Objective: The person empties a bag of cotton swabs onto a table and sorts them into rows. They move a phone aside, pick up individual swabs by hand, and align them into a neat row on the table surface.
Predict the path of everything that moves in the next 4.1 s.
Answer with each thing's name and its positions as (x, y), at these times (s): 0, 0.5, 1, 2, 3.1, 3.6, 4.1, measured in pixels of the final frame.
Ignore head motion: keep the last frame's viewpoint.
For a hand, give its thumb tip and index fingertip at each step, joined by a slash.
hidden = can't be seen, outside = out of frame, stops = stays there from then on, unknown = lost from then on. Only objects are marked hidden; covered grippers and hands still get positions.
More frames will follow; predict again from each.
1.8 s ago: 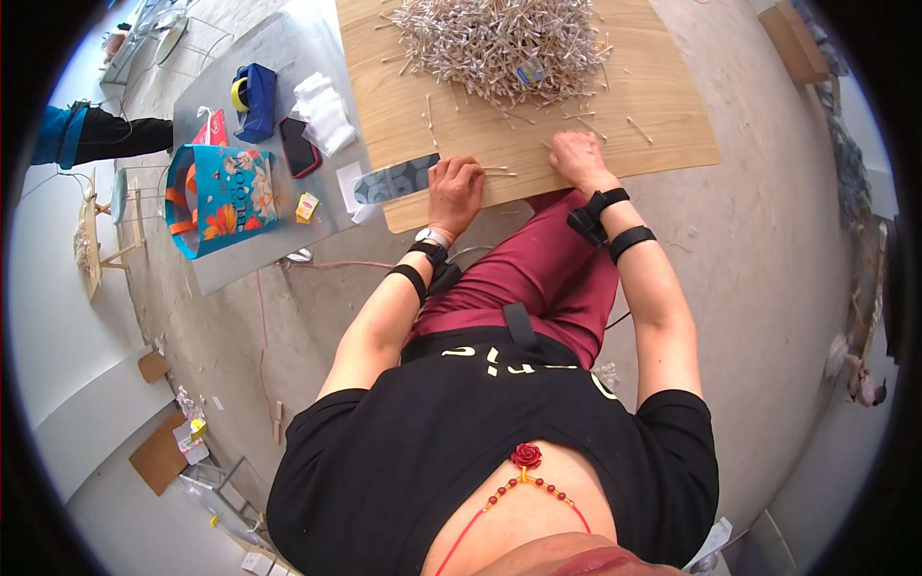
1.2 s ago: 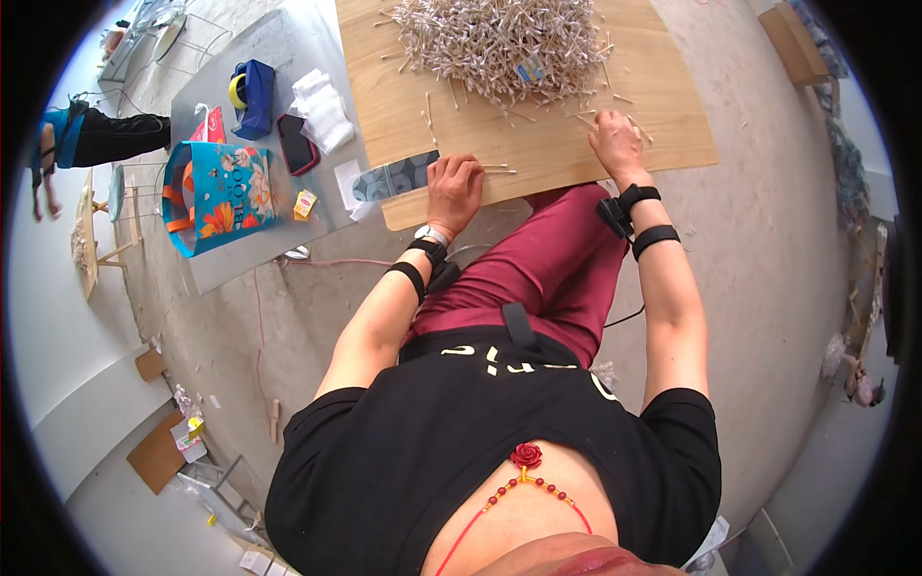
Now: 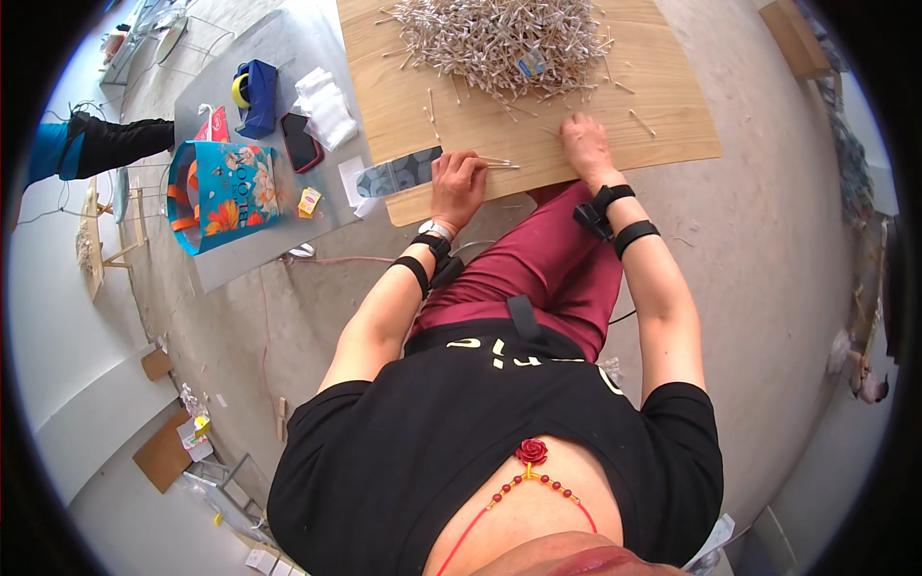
cotton swab: (571, 115) (495, 151) (495, 150) hidden hidden hidden hidden
cotton swab: (435, 128) (435, 128) (436, 127) (488, 143) hidden hidden hidden
cotton swab: hidden hidden hidden hidden (530, 113) (504, 131) (482, 145)
left hand: (483, 170)/(481, 166) (483, 170)/(482, 165) (446, 137)/(424, 130) (469, 137)/(462, 134) (471, 115)/(460, 109) (435, 117)/(428, 115) unknown
right hand: (569, 135)/(566, 130) (522, 138)/(519, 133) (639, 137)/(645, 132) (521, 126)/(527, 119) (530, 119)/(534, 112) (521, 138)/(524, 133) (502, 139)/(499, 136)

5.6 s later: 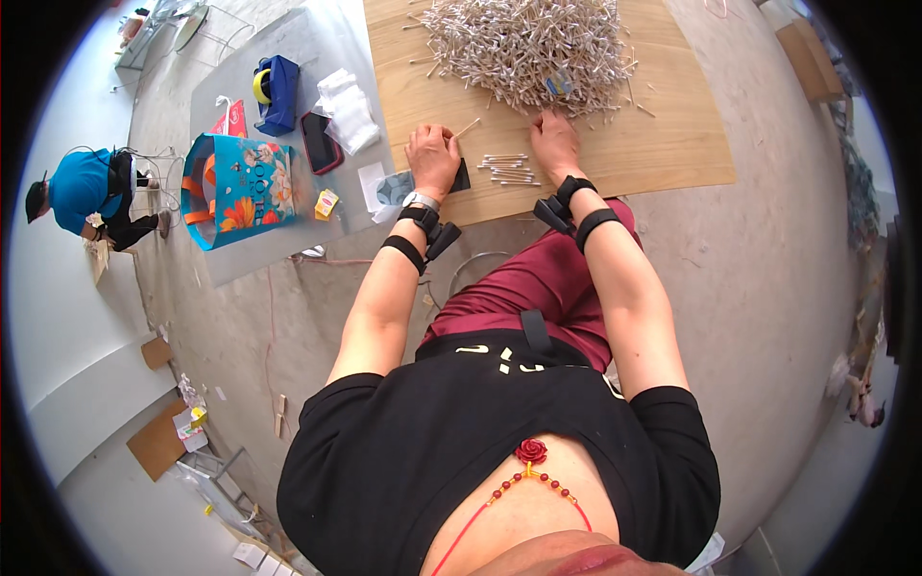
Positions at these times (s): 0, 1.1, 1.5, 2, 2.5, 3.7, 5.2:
cotton swab: (468, 128) (475, 127) (504, 146) (505, 146) (505, 146) hidden hidden
cotton swab: (542, 118) (507, 148) (508, 153) hidden hidden hidden hidden
cotton swab: hidden hidden hidden (486, 103) (482, 98) (510, 143) hidden
left hand: (454, 140)/(448, 138) (462, 135)/(458, 132) (487, 147)/(486, 144) (490, 125)/(483, 122) (481, 108)/(479, 116) (501, 147)/(501, 140) (513, 185)/(507, 145)
right hand: (532, 126)/(537, 124) (538, 151)/(531, 146) (552, 163)/(546, 157) stops

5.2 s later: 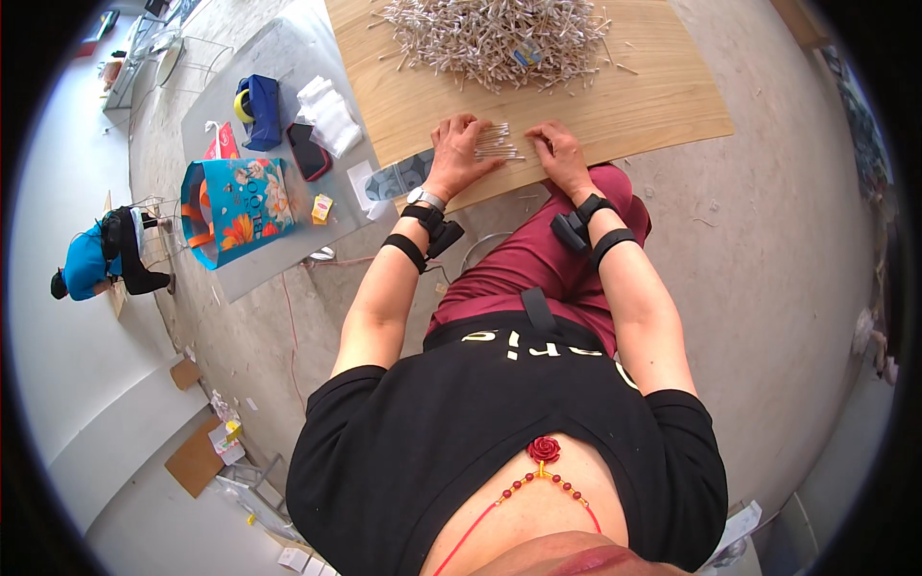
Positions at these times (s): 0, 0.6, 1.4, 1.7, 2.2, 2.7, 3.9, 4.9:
left hand: (500, 164)/(489, 125) (497, 162)/(455, 125) (492, 162)/(452, 127) (498, 168)/(480, 128) (497, 166)/(468, 124) (487, 162)/(455, 130) unknown
right hand: (537, 139)/(530, 134) (525, 151)/(531, 122) (496, 157)/(514, 116) (497, 158)/(513, 118) (496, 157)/(513, 118) (491, 163)/(513, 118) (492, 155)/(505, 117) (480, 156)/(492, 115)

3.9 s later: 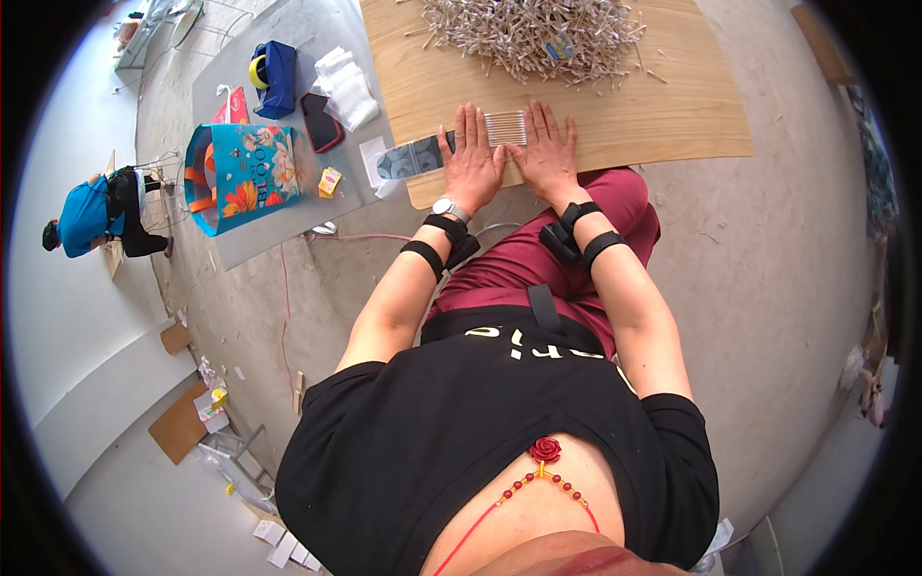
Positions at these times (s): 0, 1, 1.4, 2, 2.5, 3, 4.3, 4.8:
right hand: (511, 145)/(528, 108) (498, 144)/(515, 105) (491, 149)/(510, 106) (488, 153)/(506, 109) (489, 156)/(506, 112) (484, 159)/(506, 113) (490, 158)/(509, 114) (494, 154)/(508, 113)

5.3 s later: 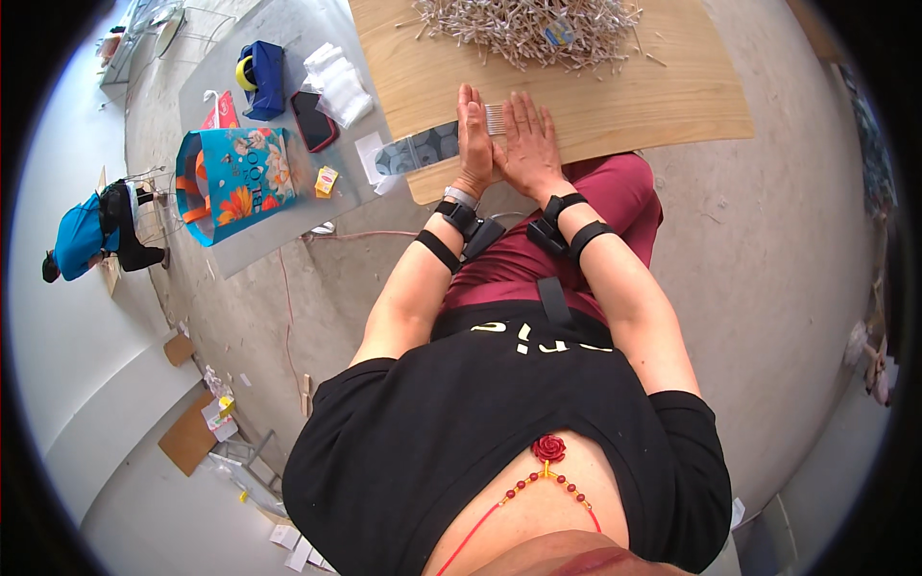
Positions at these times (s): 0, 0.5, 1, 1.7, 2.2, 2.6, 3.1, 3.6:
small yellow label: (326, 180) (326, 180) (327, 179) (329, 179) (328, 178) (325, 180) (446, 128) (495, 118)
left hand: (468, 107)/(464, 84) (469, 98)/(464, 83) (473, 110)/(462, 90) (332, 182)/(317, 181) (331, 181)/(318, 184) (318, 185)/(307, 183) (434, 122)/(424, 109) (482, 112)/(472, 99)

